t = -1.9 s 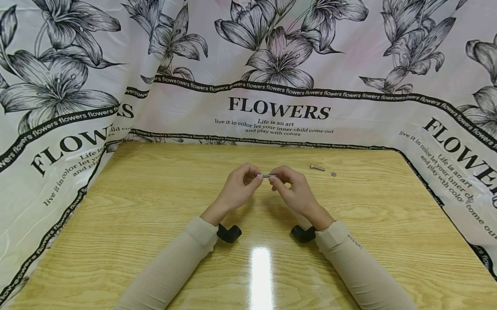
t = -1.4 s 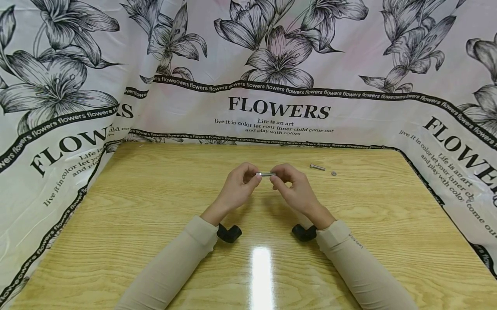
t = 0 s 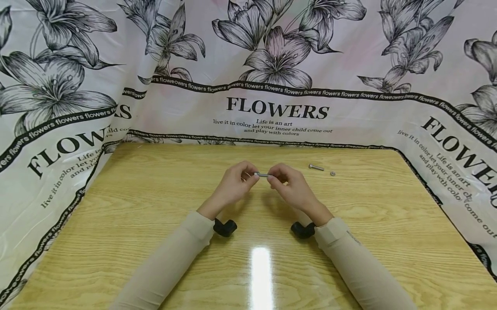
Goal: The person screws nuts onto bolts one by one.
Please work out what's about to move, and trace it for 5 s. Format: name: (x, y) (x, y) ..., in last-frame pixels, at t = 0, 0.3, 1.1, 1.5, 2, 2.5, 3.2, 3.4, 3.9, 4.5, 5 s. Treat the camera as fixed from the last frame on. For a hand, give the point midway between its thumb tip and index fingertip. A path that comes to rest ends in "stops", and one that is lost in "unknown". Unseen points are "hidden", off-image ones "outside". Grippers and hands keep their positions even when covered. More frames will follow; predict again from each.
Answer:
silver bolt with nut: (262, 175) (259, 172) (252, 165) (250, 168) (249, 172) stops
left hand: (262, 175) (260, 173) (253, 167) (250, 170) (249, 174) (249, 175) (249, 175) (249, 174) (250, 173) (257, 175) (274, 177)
right hand: (272, 176) (269, 173) (262, 167) (259, 170) (259, 173) (258, 175) (258, 176) (259, 175) (264, 175) (275, 179) (288, 181)

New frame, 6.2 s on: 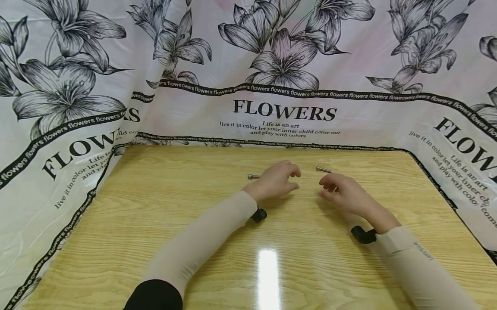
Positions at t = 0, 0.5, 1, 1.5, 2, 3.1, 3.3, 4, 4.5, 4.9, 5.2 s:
silver bolt: (324, 170) (324, 170) (324, 170) (324, 170) (324, 170) (324, 173) (323, 173) (325, 176) (323, 176) (318, 175) (312, 175)
left hand: (303, 181) (311, 178) (318, 175) (324, 173) (323, 170) (320, 173) (320, 173) (323, 173) (321, 174) (316, 173) (311, 173)
right hand: (322, 189) (332, 184) (337, 179) (342, 174) (342, 175) (343, 178) (344, 179) (345, 181) (344, 179) (340, 178) (336, 179)

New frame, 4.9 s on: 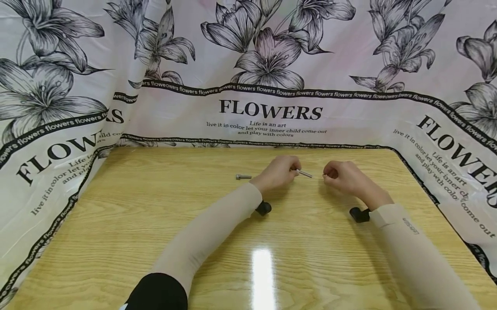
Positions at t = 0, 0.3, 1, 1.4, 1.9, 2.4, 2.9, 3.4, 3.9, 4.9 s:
silver bolt: (304, 174) (299, 174) (286, 175) (282, 179) (275, 179) (267, 177) (261, 176) stops
small silver hex nut: (324, 177) (319, 177) (309, 178) (302, 177) (292, 178) (282, 176) (271, 176) (267, 176) stops
left hand: (303, 172) (298, 172) (285, 174) (281, 177) (274, 179) (267, 177) (261, 177) (257, 176) stops
right hand: (327, 176) (323, 177) (311, 178) (305, 178) (296, 178) (286, 177) (275, 175) (271, 175) (271, 177) (269, 180)

